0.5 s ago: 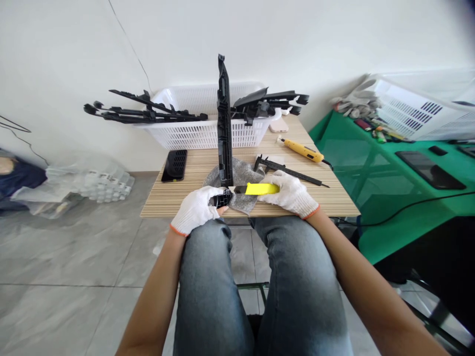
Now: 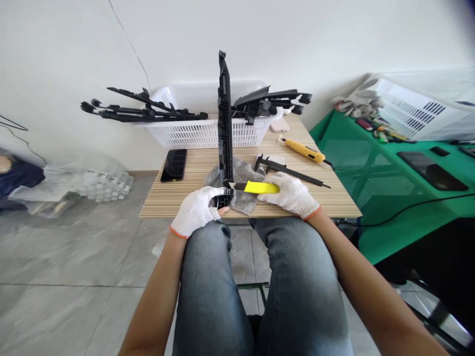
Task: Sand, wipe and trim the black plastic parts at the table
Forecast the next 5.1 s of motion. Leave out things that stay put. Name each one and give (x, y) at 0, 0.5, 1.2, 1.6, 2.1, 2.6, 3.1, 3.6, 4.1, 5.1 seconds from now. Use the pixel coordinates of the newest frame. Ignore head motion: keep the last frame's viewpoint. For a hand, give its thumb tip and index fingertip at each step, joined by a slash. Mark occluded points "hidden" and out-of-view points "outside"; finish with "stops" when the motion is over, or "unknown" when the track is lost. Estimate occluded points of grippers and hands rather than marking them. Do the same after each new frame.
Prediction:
long black plastic part: (225, 133) (225, 135) (224, 142) (224, 141) (224, 141) (224, 141) (224, 141) stops
left hand: (227, 207)/(226, 192) (229, 206)/(225, 196) (224, 188)/(224, 185) (214, 180)/(215, 181) (207, 180)/(213, 177) (218, 186)/(219, 178) (222, 188)/(224, 184) stops

